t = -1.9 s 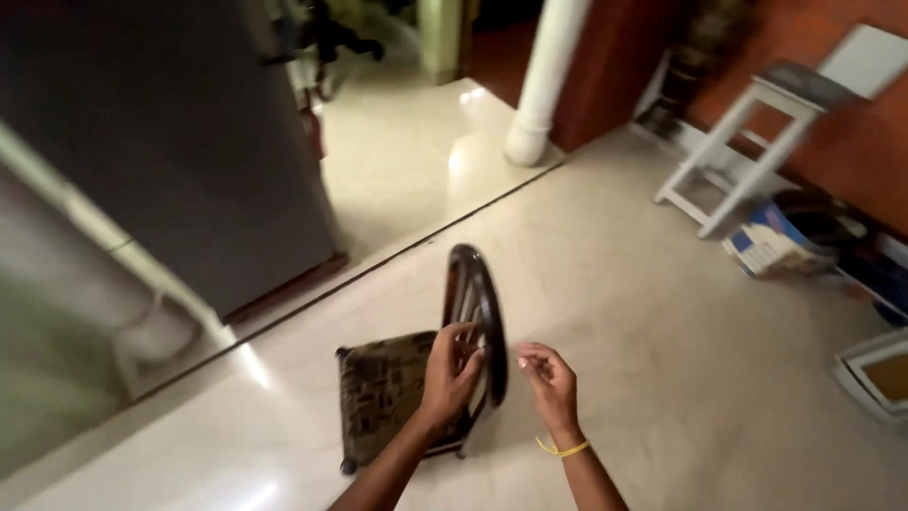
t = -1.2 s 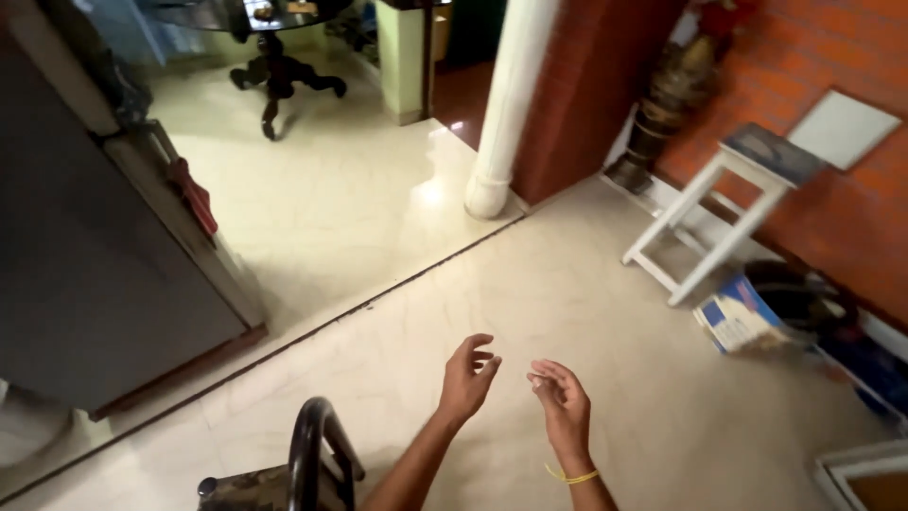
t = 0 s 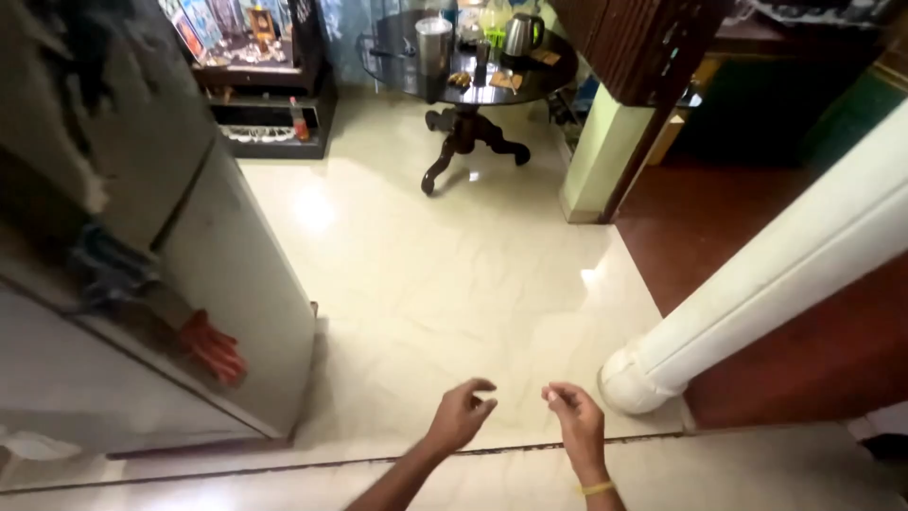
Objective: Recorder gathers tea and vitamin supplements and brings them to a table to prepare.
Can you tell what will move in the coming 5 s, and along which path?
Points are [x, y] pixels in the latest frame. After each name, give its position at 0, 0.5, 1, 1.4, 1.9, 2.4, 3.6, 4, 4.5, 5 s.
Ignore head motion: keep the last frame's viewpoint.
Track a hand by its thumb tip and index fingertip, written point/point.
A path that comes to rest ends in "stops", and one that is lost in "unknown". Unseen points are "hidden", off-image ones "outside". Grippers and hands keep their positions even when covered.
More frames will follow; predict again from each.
left hand: [494, 404]/[492, 392] [539, 275]/[536, 270] [598, 179]/[596, 179] [650, 155]/[648, 155] [717, 126]/[716, 128] [764, 100]/[763, 102] outside outside outside outside
right hand: [554, 393]/[553, 384] [599, 269]/[598, 265] [655, 189]/[655, 188] [722, 157]/[723, 156] [781, 128]/[782, 129] [807, 114]/[808, 113] outside outside outside outside

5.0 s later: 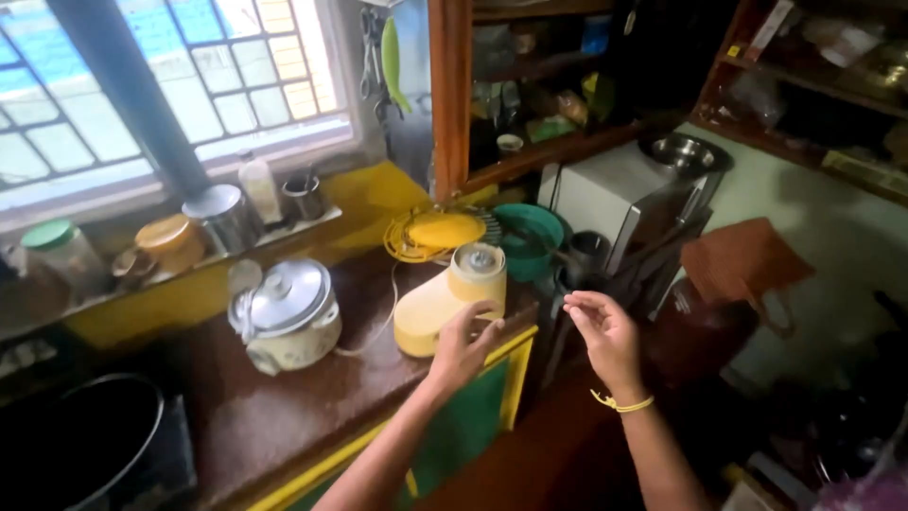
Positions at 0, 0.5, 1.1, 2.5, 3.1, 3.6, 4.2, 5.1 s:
dark glass sliding cabinet door: [653, 60] [653, 60] [653, 60] [653, 60] [647, 9] [634, 5] [602, 4] [579, 40]
left hand: [498, 323]/[495, 308] [535, 216]/[531, 205] [546, 176]/[542, 162] [594, 126]/[578, 116] [591, 116]/[579, 99] [587, 137]/[581, 128] [551, 123]/[547, 122] unknown
right hand: [575, 310]/[575, 294] [586, 199]/[586, 187] [582, 152]/[581, 141] [597, 105]/[600, 96] [594, 99]/[607, 69] [582, 103]/[596, 73] [554, 110]/[562, 80] unknown

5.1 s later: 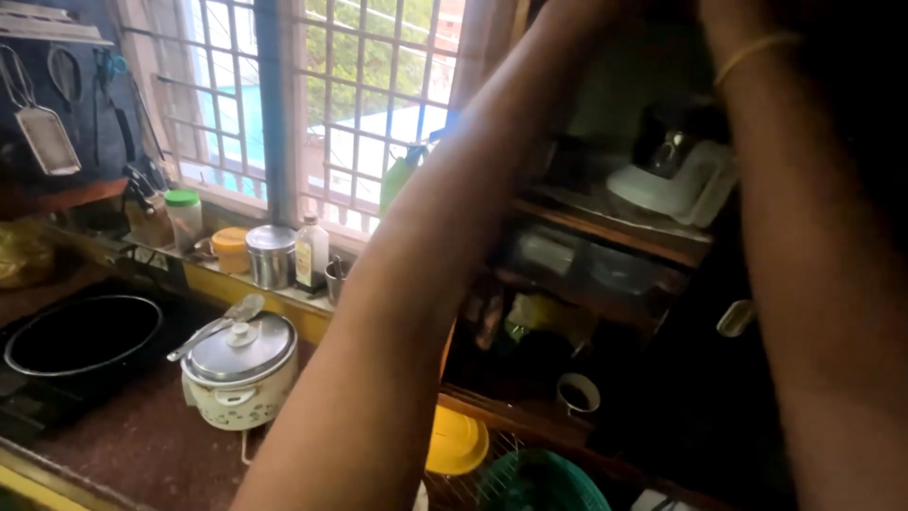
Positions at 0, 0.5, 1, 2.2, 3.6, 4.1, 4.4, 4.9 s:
green Lipton tea box: hidden hidden [620, 136] [215, 474] outside outside outside outside

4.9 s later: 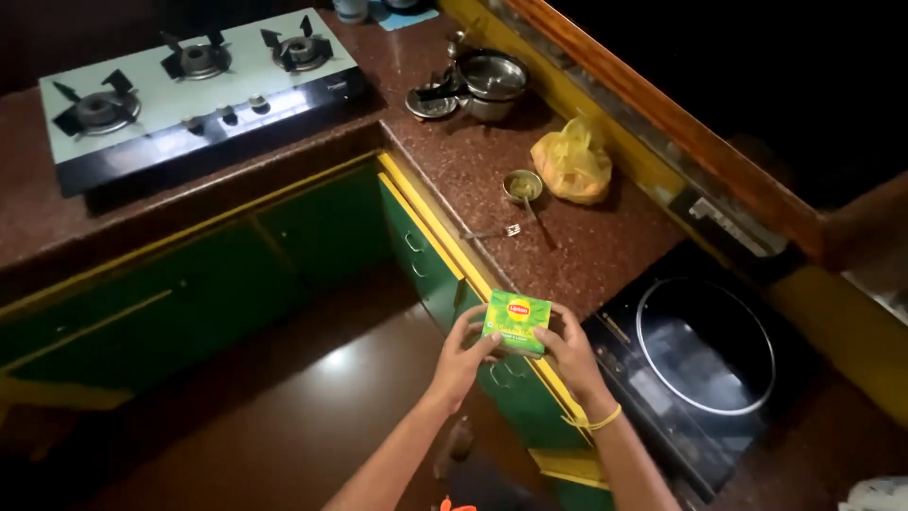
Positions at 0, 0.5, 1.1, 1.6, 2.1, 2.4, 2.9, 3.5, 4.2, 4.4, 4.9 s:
green Lipton tea box: [516, 324] [521, 274] [347, 215] outside outside outside hidden hidden hidden hidden hidden
left hand: [495, 335]/[489, 307] [503, 281]/[499, 263] [332, 238]/[315, 210] outside outside outside unknown
right hand: [539, 329]/[538, 308] [537, 283]/[542, 266] [369, 212]/[370, 190] [21, 325]/outside outside outside unknown

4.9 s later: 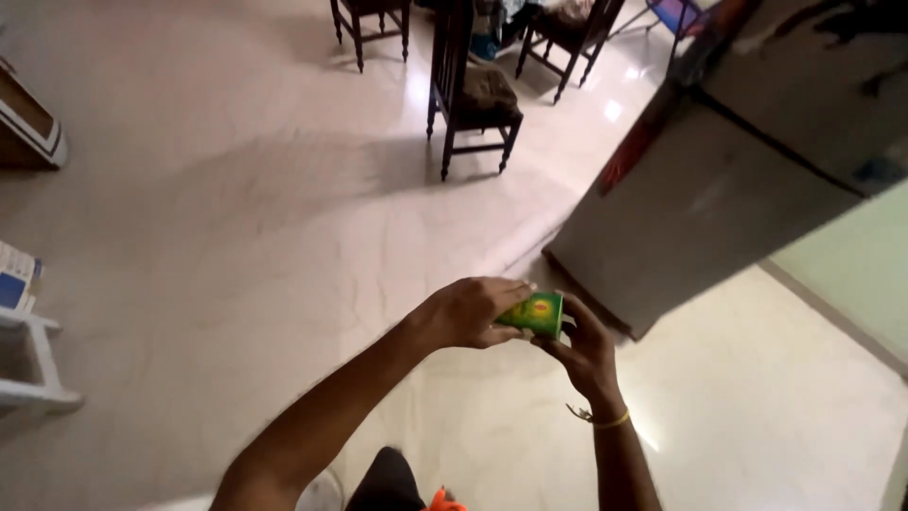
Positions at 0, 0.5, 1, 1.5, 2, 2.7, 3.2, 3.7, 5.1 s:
green Lipton tea box: [532, 314] [487, 132] [445, 21] outside outside outside outside outside outside
left hand: [517, 335]/[530, 290] [473, 142]/[481, 125] [436, 33]/[441, 11] outside outside outside outside outside outside
right hand: [537, 336]/[554, 291] [493, 163]/[505, 134] [453, 55]/[460, 31] outside outside outside outside outside outside

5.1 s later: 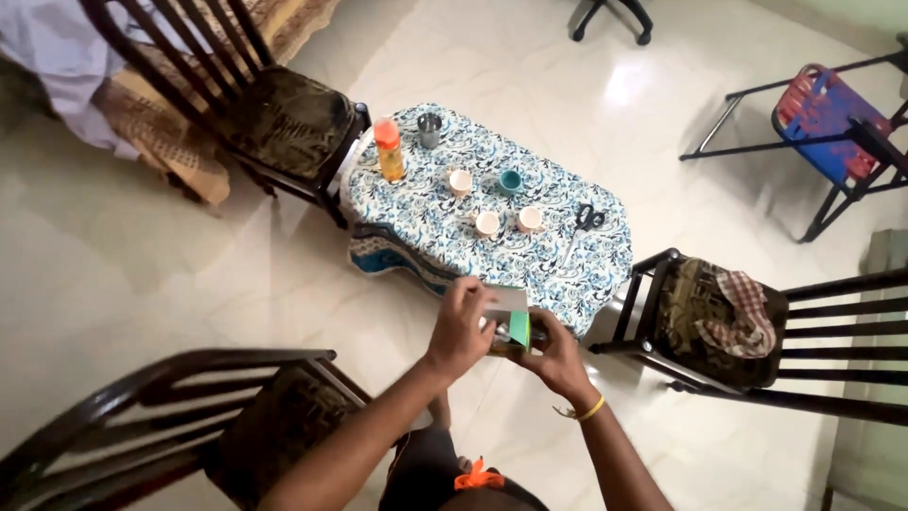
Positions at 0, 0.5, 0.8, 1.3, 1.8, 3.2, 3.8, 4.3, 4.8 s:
green Lipton tea box: [505, 324] [529, 282] [547, 264] [543, 256] [538, 258] [541, 260] [555, 258] [555, 258] hidden
left hand: [495, 320]/[491, 296] [519, 274]/[517, 254] [539, 259]/[542, 242] [548, 259]/[535, 241] [540, 270]/[537, 249] [538, 267]/[531, 245] [572, 329]/[583, 319] outside outside
right hand: [511, 354]/[521, 313] [534, 303]/[544, 267] [556, 271]/[551, 257] [558, 259]/[549, 253] [550, 253]/[545, 249] [554, 264]/[559, 257] [646, 354]/[654, 351] outside outside

